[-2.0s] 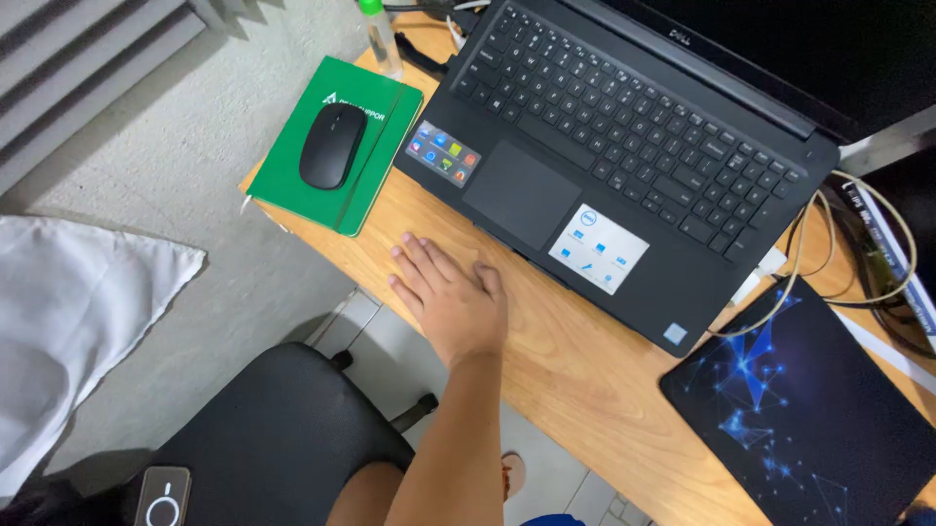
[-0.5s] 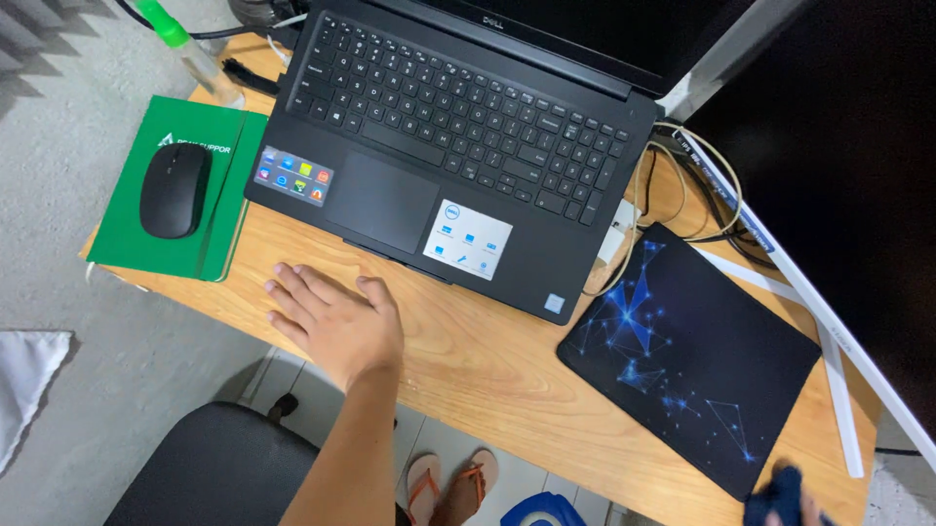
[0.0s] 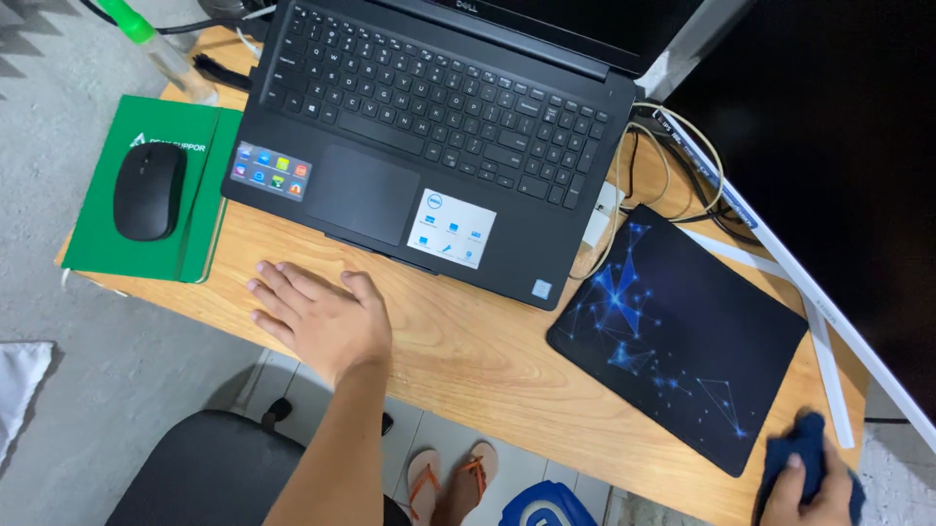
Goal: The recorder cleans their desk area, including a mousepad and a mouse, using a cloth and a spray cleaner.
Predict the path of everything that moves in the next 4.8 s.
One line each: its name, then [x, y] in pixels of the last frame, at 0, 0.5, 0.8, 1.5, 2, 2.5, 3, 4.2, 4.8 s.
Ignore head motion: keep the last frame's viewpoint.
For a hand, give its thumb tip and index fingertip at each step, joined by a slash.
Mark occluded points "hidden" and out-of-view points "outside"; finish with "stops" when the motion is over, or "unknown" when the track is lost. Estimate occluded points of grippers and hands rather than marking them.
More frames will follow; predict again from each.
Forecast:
dark blue cleaning cloth: [804, 468] [673, 489] [537, 400] [540, 393] [476, 344] [531, 373] [544, 410] [565, 424] [473, 350]
right hand: [798, 461]/[826, 450] [668, 498]/[686, 472] [508, 405]/[514, 363] [511, 413]/[511, 367] [445, 364]/[441, 315] [501, 389]/[502, 347] [519, 444]/[515, 390] [535, 442]/[534, 398] [447, 366]/[439, 323]

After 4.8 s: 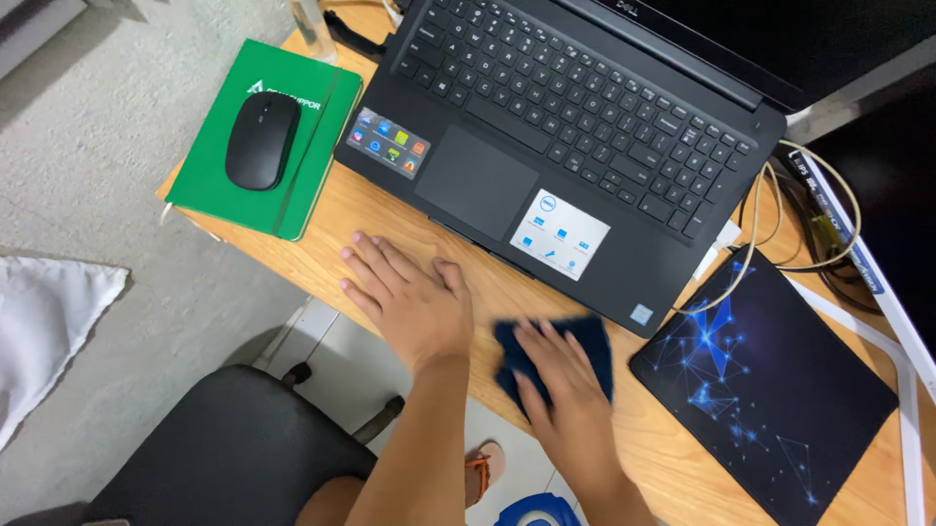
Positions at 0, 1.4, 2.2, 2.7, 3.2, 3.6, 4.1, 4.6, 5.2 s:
dark blue cleaning cloth: [554, 365] [634, 478] outside [630, 460] [572, 371] [583, 387] [604, 423] [579, 405] [560, 373]
right hand: [523, 376]/[525, 331] [597, 482]/[617, 435] outside [598, 453]/[611, 415] [529, 382]/[536, 335] [537, 403]/[550, 350] [563, 440]/[574, 392] [534, 425]/[544, 375] [522, 379]/[530, 335]

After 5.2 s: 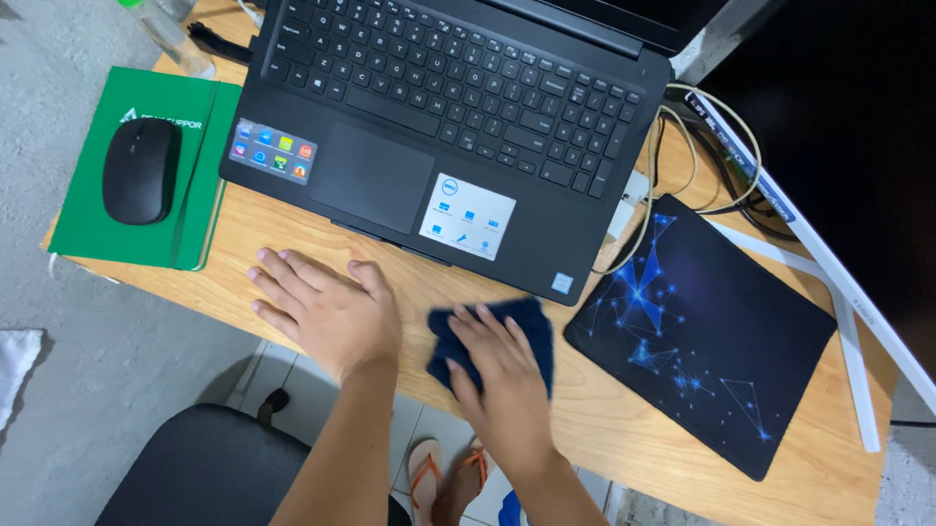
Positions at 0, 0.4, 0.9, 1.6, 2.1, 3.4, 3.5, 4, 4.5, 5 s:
dark blue cleaning cloth: [491, 349] [533, 409] [478, 338] [491, 345] [537, 385] [463, 332] [466, 336] [498, 349] [515, 369] [490, 365]
right hand: [455, 363]/[455, 317] [499, 436]/[503, 388] [447, 354]/[444, 309] [457, 363]/[456, 316] [499, 400]/[499, 354] [426, 348]/[424, 301] [428, 356]/[427, 307] [463, 363]/[462, 319] [475, 392]/[473, 347] [464, 391]/[458, 343]

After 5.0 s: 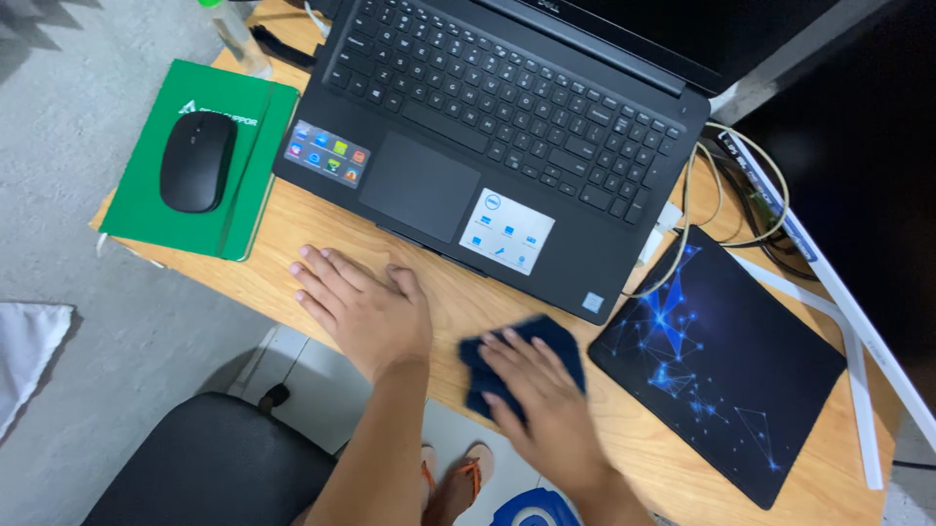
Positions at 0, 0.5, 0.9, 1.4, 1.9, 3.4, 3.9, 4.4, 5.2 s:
dark blue cleaning cloth: [522, 370] [530, 384] [530, 352] [542, 378] [528, 362] [407, 328] [530, 392] [593, 446] [561, 400]
right hand: [495, 393]/[494, 345] [502, 409]/[499, 363] [495, 359]/[498, 318] [505, 391]/[507, 347] [497, 370]/[501, 328] [366, 361]/[364, 309] [486, 405]/[500, 356] [541, 466]/[552, 410] [513, 411]/[531, 368]

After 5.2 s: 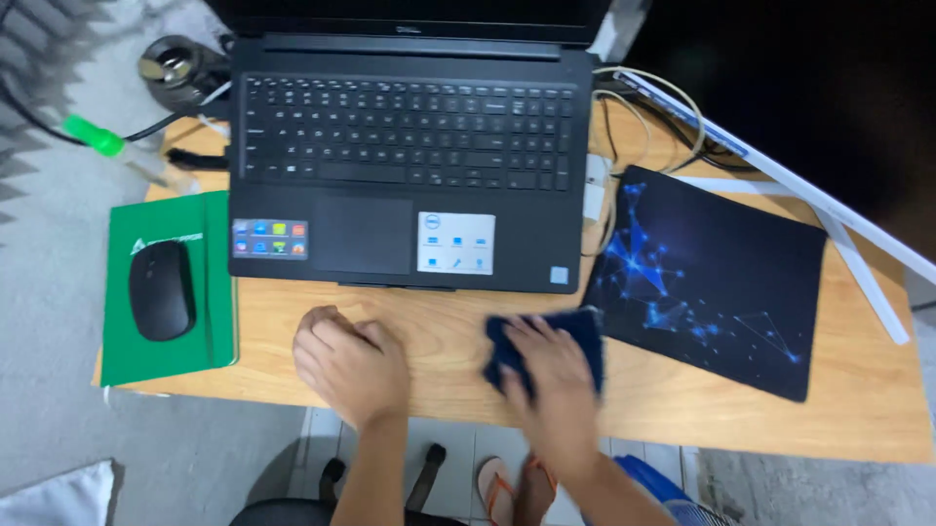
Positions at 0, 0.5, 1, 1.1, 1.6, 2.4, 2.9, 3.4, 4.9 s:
dark blue cleaning cloth: [544, 355] [548, 353] [642, 405] [704, 432] [852, 454] [449, 367] [454, 353] [783, 444] [882, 298]
black mousepad with blue constellation pattern: [706, 282] [706, 282] [706, 282] [706, 282] [706, 282] [706, 282] [706, 282] [706, 282] [663, 346]
left hand: [360, 325]/[338, 317] [374, 315]/[320, 302] [429, 358]/[398, 333] [504, 383]/[496, 359] [661, 377]/[658, 357] [323, 331]/[316, 324] [310, 311]/[299, 311] [376, 348]/[372, 351] [641, 405]/[675, 379]
right hand: [507, 381]/[507, 338] [509, 379]/[507, 339] [603, 431]/[599, 386] [660, 442]/[663, 396] [799, 443]/[827, 412] [410, 395]/[405, 351] [424, 387]/[421, 342] [743, 449]/[763, 415] [845, 309]/[853, 264]

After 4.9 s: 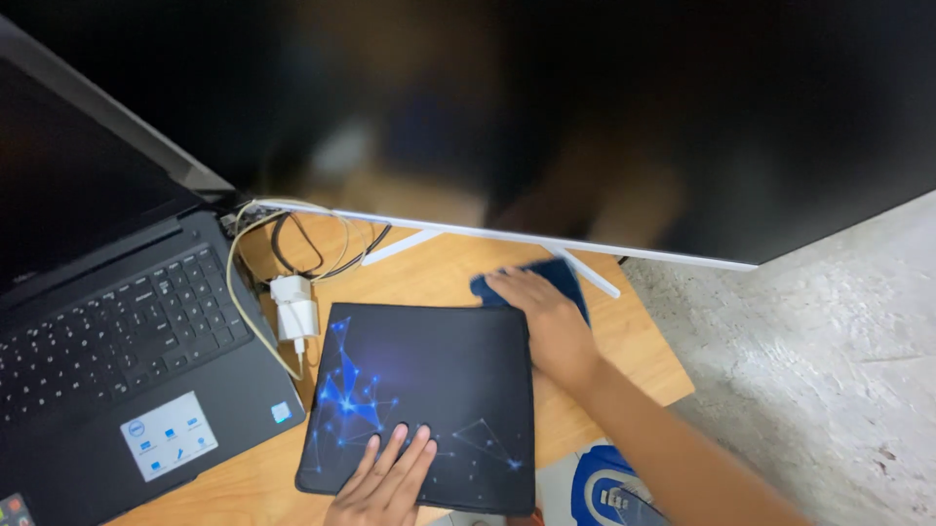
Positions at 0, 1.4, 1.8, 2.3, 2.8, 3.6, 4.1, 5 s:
dark blue cleaning cloth: [532, 292] [638, 336] [592, 290] [621, 373] [646, 373] [682, 405] [548, 489] [611, 446]
black mousepad with blue constellation pattern: [421, 406] [437, 361] stops
left hand: [410, 479]/[424, 441] [451, 436]/[441, 383] [462, 444]/[456, 383] [461, 443]/[463, 389] [453, 462]/[448, 403] [431, 451]/[399, 398] [427, 449]/[393, 396] [429, 445]/[391, 392]
right hand: [514, 314]/[494, 277] [642, 287]/[649, 268] [560, 253]/[576, 245] [592, 401]/[583, 353] [608, 401]/[605, 354] [641, 427]/[664, 387] [544, 489]/[601, 466] [622, 430]/[656, 420]

